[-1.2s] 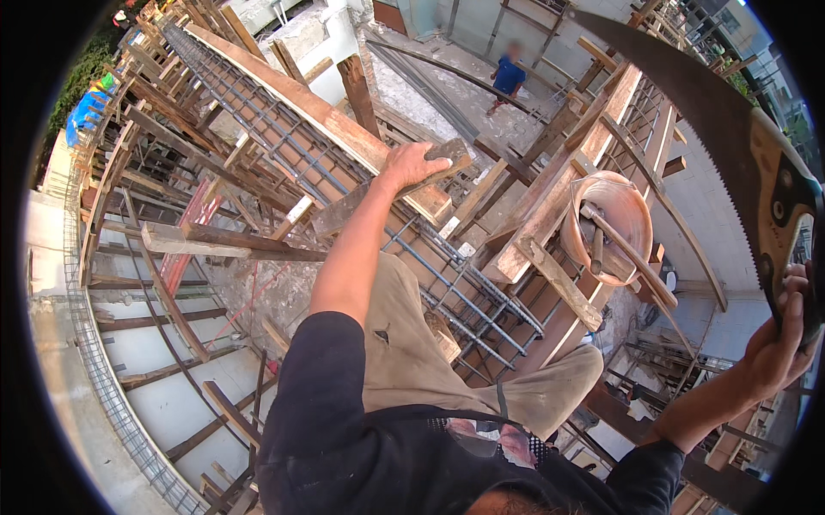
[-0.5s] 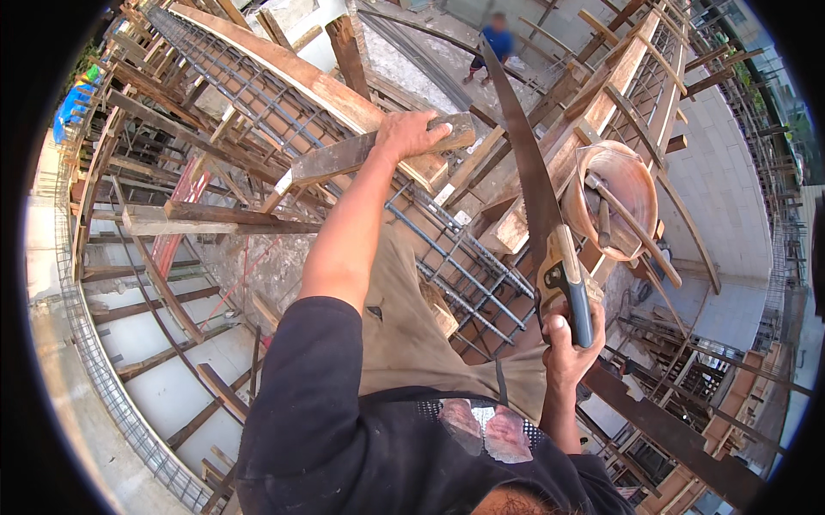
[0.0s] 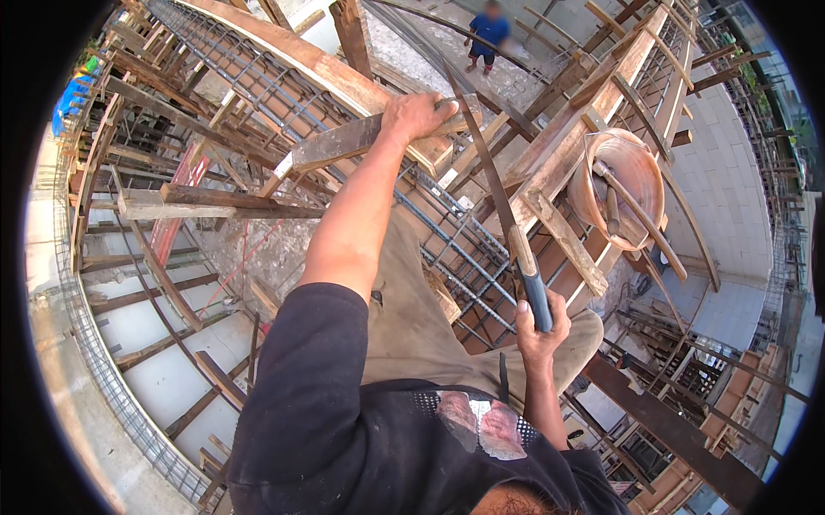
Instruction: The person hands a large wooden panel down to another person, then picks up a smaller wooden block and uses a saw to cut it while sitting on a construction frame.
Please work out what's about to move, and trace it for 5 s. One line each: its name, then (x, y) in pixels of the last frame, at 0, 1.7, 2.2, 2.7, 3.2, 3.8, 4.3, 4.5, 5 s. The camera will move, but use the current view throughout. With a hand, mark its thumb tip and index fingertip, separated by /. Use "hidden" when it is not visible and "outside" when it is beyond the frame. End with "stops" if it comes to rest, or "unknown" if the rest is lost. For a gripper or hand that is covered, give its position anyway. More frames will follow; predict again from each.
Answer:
hand saw with blue-black handle: (500, 200) (494, 191) (497, 182) (493, 166) (488, 168) (507, 214) (486, 140) (482, 140) (473, 143)
left hand: (455, 108)/(436, 98) (455, 100)/(436, 109) (453, 99)/(439, 110) (454, 101)/(436, 111) (452, 98)/(434, 109) (452, 98)/(431, 111) (453, 138)/(440, 104) (440, 139)/(434, 101) (449, 136)/(428, 103)
right hand: (518, 301)/(537, 289) (519, 296)/(532, 289) (522, 290)/(538, 280) (524, 269)/(536, 264) (513, 267)/(527, 259) (529, 322)/(543, 311) (508, 224)/(518, 224) (502, 219)/(514, 222) (497, 230)/(511, 230)

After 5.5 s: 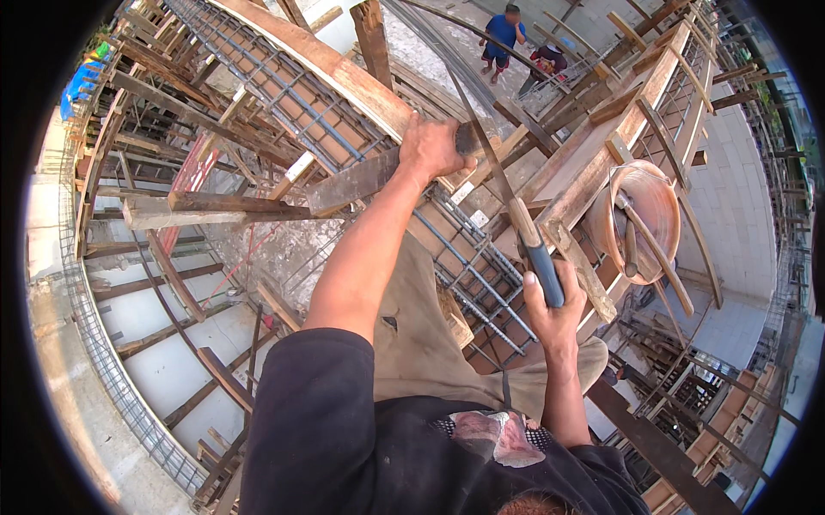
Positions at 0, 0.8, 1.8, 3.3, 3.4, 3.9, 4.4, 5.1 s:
hand saw with blue-black handle: (501, 180) (537, 262) (494, 179) (534, 279) (498, 209) (492, 167) (502, 167) (521, 284)
right hand: (528, 276)/(542, 268) (555, 380)/(568, 367) (518, 283)/(532, 278) (547, 393)/(562, 381) (526, 312)/(541, 307) (518, 268)/(532, 265) (518, 251)/(536, 249) (531, 385)/(548, 375)

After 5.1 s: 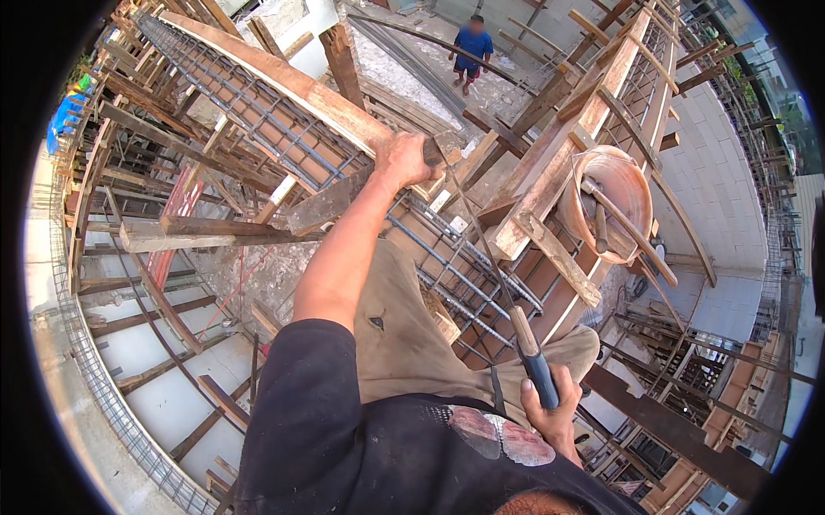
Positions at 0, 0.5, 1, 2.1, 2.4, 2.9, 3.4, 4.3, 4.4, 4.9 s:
hand saw with blue-black handle: (495, 270) (480, 240) (460, 199) (469, 218) (457, 166) (458, 158) (444, 158) (506, 268) (476, 215) (461, 187)
right hand: (518, 366)/(533, 354) (511, 346)/(526, 336) (490, 283)/(507, 281) (502, 317)/(518, 311) (484, 238)/(503, 242) (482, 230)/(503, 236) (474, 227)/(491, 234) (536, 379)/(549, 365) (508, 309)/(523, 302) (505, 277)/(515, 278)

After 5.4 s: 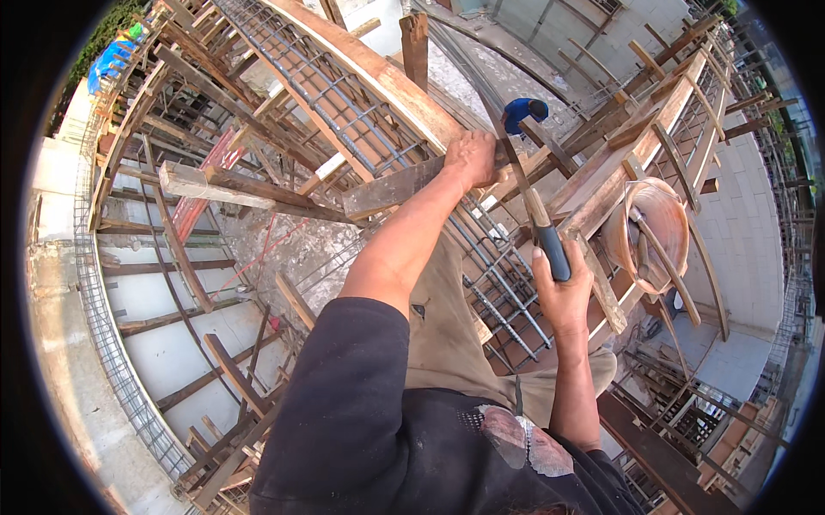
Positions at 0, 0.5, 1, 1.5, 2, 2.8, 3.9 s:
hand saw with blue-black handle: (520, 174) (526, 179) (530, 200) (538, 249) (550, 283) (529, 223) (541, 256)
right hand: (541, 252)/(552, 257) (538, 256)/(554, 260) (539, 291)/(554, 296) (547, 355)/(563, 350) (553, 397)/(568, 387) (540, 321)/(557, 325) (551, 368)/(567, 360)

